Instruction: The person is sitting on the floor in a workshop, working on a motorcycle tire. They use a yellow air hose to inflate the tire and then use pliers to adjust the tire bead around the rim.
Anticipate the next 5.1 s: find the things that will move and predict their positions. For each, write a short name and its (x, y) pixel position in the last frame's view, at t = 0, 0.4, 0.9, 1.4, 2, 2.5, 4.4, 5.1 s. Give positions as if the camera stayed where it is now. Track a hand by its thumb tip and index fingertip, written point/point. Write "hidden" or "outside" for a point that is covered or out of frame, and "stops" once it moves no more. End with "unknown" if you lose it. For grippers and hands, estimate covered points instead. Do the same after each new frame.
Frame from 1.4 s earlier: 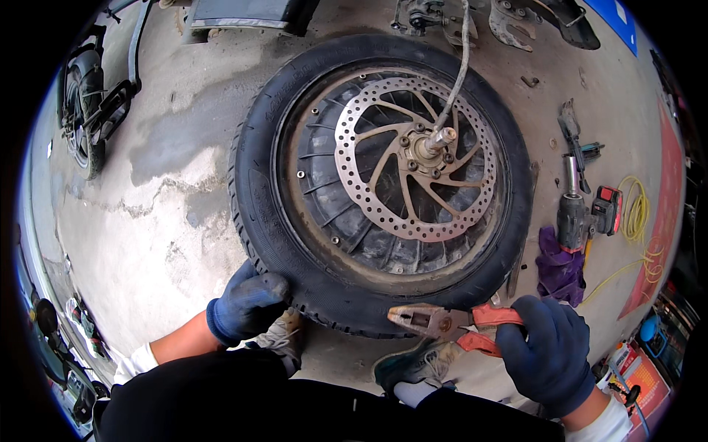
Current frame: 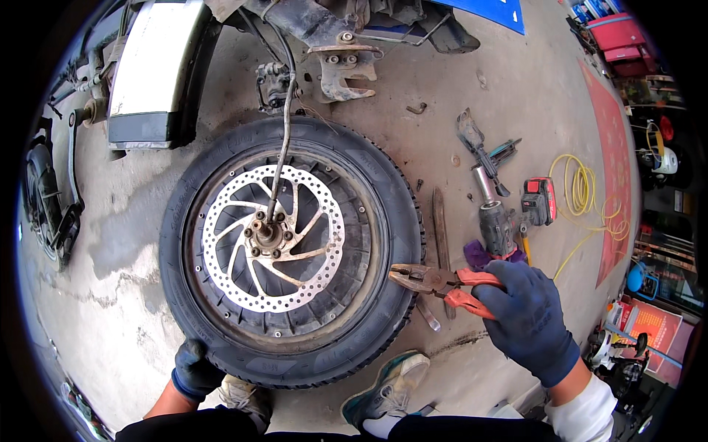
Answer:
black tire wheel with hub motor and brake disc: (290, 250) (295, 254) (308, 260) (317, 259) (319, 254) (318, 252) (291, 215) (304, 152)
red-handled pliers: (445, 285) (446, 259) (438, 219) (418, 189) (415, 188) (423, 203) hidden (436, 279)
left hand: (197, 348)/(223, 318) (201, 351)/(225, 321) (216, 363)/(236, 327) (230, 371)/(247, 332) (235, 370)/(252, 325) (232, 365)/(249, 317) (139, 376)/(111, 237) (228, 8)/(235, 31)
right hand: (492, 312)/(485, 291) (490, 287)/(485, 266) (480, 262)/(477, 237) (463, 235)/(457, 204) (462, 236)/(452, 198) (478, 243)/(464, 213) (439, 218)/(411, 204) (435, 220)/(431, 232)

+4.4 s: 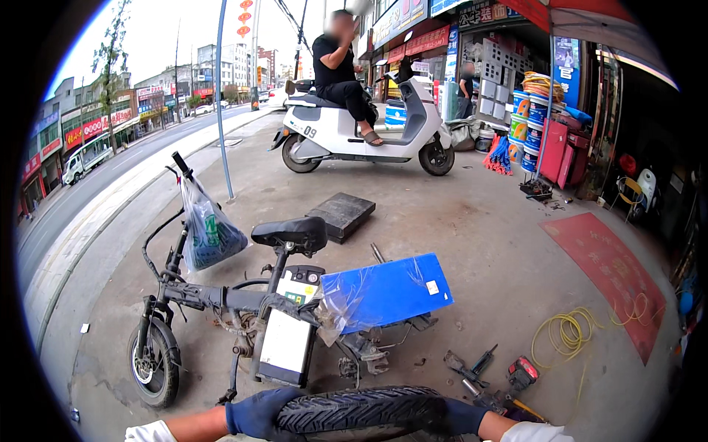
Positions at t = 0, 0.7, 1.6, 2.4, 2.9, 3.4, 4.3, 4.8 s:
black tire wheel with hub motor and brake disc: (360, 418) (365, 390) (366, 375) (367, 374) (367, 373) (369, 375) (365, 369) (370, 373)
red-handled pliers: hidden outside outside outside outside (456, 441) (448, 422) hidden
left hand: (301, 441)/(306, 402) (349, 361)/(342, 354) (350, 320)/(341, 313) (326, 323)/(337, 304) (314, 325)/(336, 306) (326, 321)/(340, 304) outside (296, 331)/(304, 342)
right hand: (428, 408)/(418, 407) (440, 414)/(444, 422) (463, 441)/(470, 430) outside/(461, 438) outside/(466, 436) outside/(467, 437) outside (422, 385)/(437, 352)

